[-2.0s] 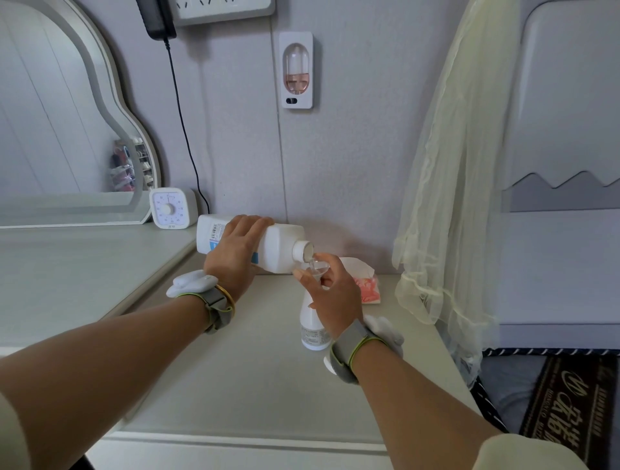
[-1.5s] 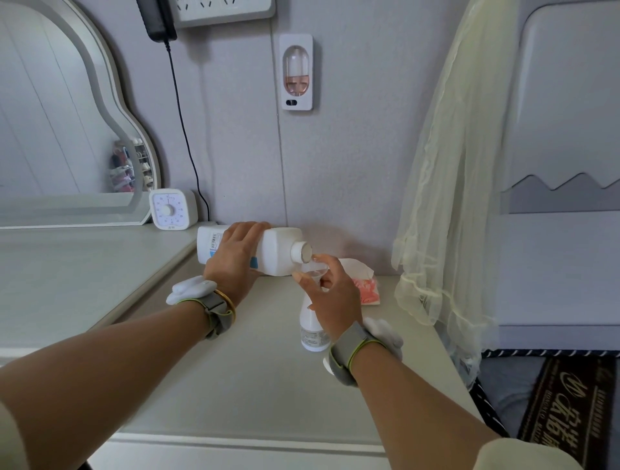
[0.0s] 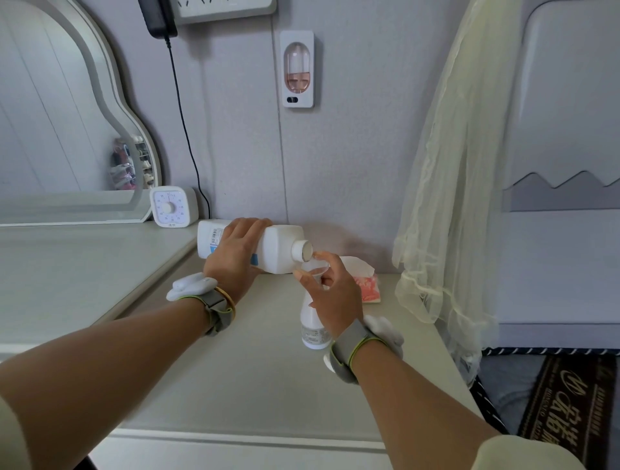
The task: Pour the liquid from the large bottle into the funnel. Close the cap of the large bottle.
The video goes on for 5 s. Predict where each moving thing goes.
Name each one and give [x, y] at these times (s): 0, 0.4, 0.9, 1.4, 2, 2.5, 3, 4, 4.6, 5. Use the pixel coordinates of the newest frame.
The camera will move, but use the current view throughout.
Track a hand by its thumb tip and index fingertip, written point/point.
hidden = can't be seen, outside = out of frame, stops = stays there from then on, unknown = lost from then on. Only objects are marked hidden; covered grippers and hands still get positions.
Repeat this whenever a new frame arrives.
large white bottle with blue label: [257, 246] [257, 244] [257, 244] [257, 249] [260, 258] [247, 268] stops
white bottle cap: hidden hidden hidden hidden hidden hidden hidden [368, 341] [308, 273] [280, 239]
left hand: [268, 269]/[269, 224] [268, 269]/[270, 223] [268, 269]/[269, 222] [267, 269]/[269, 225] [277, 261]/[252, 239] [275, 259]/[241, 251] [291, 269]/[231, 267] [298, 347]/[286, 340] [292, 258]/[311, 279] [257, 231]/[251, 234]
right hand: [296, 270]/[311, 256] [296, 270]/[312, 256] [296, 270]/[312, 255] [297, 270]/[311, 256] [294, 271]/[312, 253] [292, 271]/[321, 244] [297, 281]/[327, 250] [355, 341]/[370, 318] [304, 284]/[312, 252] [273, 250]/[284, 224]

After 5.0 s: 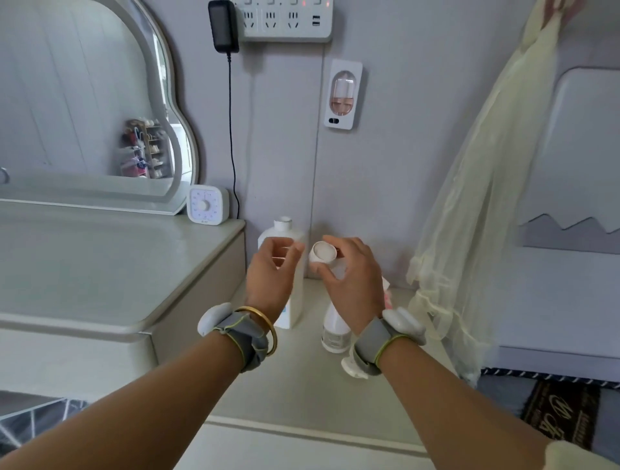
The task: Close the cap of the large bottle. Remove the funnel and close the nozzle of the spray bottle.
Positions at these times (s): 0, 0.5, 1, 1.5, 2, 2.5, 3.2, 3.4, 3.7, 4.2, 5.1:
large white bottle with blue label: [289, 276] [286, 275] [286, 275] [286, 276] [286, 277] [286, 276] [288, 281] [289, 277] [286, 274] [281, 255] [289, 256]
white bottle cap: [324, 253] [295, 213] [290, 216] [289, 219] [289, 222] [289, 224] [287, 220] [288, 222] [291, 216] stops
left hand: [303, 243]/[294, 244] [307, 245]/[291, 223] [305, 245]/[285, 211] [308, 248]/[290, 213] [308, 248]/[293, 216] [307, 248]/[292, 216] [300, 245]/[272, 219] [309, 251]/[272, 219] [308, 289]/[254, 267] [301, 272]/[270, 267] [344, 302]/[327, 268]
right hand: [314, 262]/[325, 239] [291, 221]/[293, 203] [275, 223]/[289, 212] [277, 226]/[285, 214] [281, 230]/[300, 220] [285, 236]/[300, 220] [272, 224]/[293, 224] [282, 224]/[302, 215] [319, 237]/[330, 232] [332, 238]/[338, 239] [383, 312]/[375, 319]

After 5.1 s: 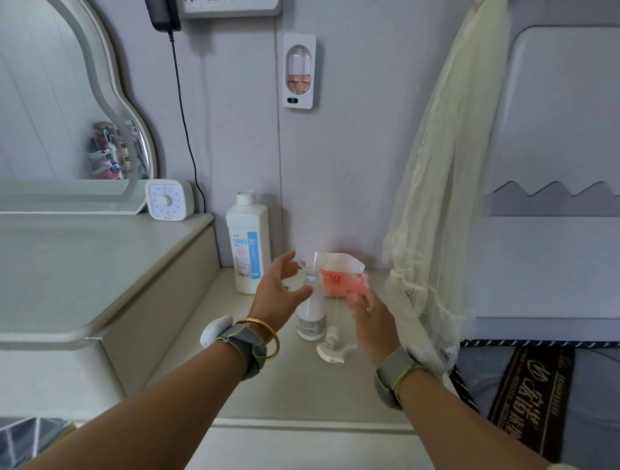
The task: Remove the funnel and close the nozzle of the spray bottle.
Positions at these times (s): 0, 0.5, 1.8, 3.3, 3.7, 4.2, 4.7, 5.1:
clear plastic funnel: [310, 264] [314, 261] [286, 246] [265, 311] [257, 310] stops
white trigger spray nozzle: [332, 348] [332, 348] [332, 348] [332, 348] [322, 360] [318, 358] [318, 329] [348, 231]
left hand: [313, 286]/[295, 253] [326, 270]/[307, 249] [298, 247]/[276, 233] [296, 319]/[293, 304] [314, 342]/[304, 340] [314, 332]/[306, 340] [303, 298]/[299, 305] [305, 285]/[295, 274]
right hand: [354, 293]/[348, 301] [349, 325]/[347, 325] [346, 325]/[346, 325] [338, 335]/[327, 327] [342, 342]/[324, 330] [332, 340]/[322, 331] [327, 326]/[322, 311] [344, 242]/[341, 232]

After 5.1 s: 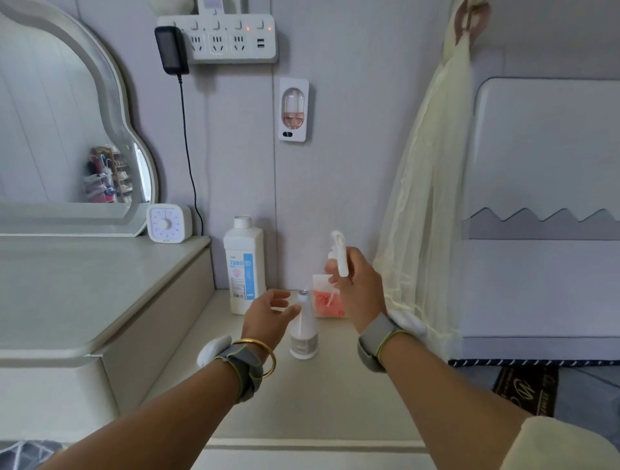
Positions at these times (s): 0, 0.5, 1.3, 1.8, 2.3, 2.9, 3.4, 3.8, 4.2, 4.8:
white trigger spray nozzle: [338, 252] [337, 226] [304, 280] stops
left hand: [298, 304]/[289, 294] [312, 302]/[303, 291] [312, 307]/[306, 295] [309, 308]/[306, 296] [315, 309]/[305, 295] [316, 310]/[306, 296] [316, 310]/[306, 296] [315, 310]/[304, 296] [310, 308]/[302, 299] [304, 302]/[302, 301]
right hand: [335, 263]/[332, 254] [330, 233]/[326, 233] [300, 294]/[303, 285] [298, 298]/[307, 290] [318, 303]/[311, 295] [321, 307]/[314, 300] [319, 304]/[311, 298] [309, 305]/[303, 292] [298, 297]/[302, 288] [297, 295]/[300, 291]

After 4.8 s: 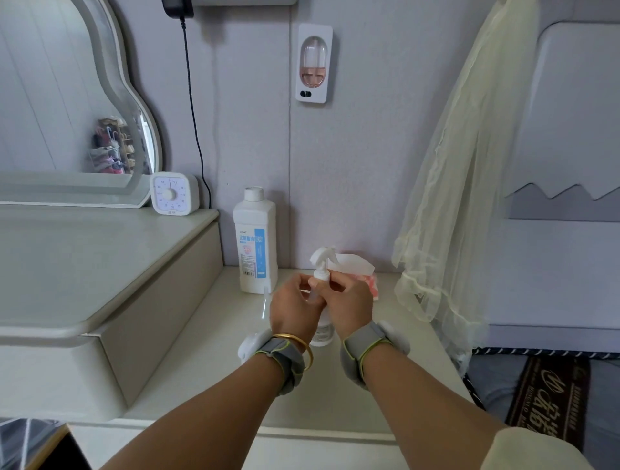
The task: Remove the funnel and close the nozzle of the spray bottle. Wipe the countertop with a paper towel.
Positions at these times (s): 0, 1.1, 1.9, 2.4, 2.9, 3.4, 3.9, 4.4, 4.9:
small white spray bottle: [323, 321] [313, 259] stops
white trigger spray nozzle: [323, 261] [308, 224] stops
white paper towel: [355, 264] [355, 264] [355, 264] [350, 255] [351, 235] [320, 259] [316, 315] [301, 293] [308, 297]
red tissue pack: [369, 285] [369, 285] [369, 285] [361, 280] [353, 282] stops
left hand: [322, 283]/[319, 281] [313, 245]/[306, 241] [334, 259]/[328, 245] [342, 241]/[342, 239] [326, 208]/[328, 211] [307, 259]/[303, 258] [307, 303]/[312, 289] [316, 299]/[310, 292] [315, 303]/[312, 297]
right hand: [314, 275]/[317, 271] [345, 316]/[337, 315] [351, 308]/[348, 287] [351, 309]/[349, 305] [353, 309]/[352, 304] [343, 315]/[343, 298] [346, 316]/[341, 308] stops

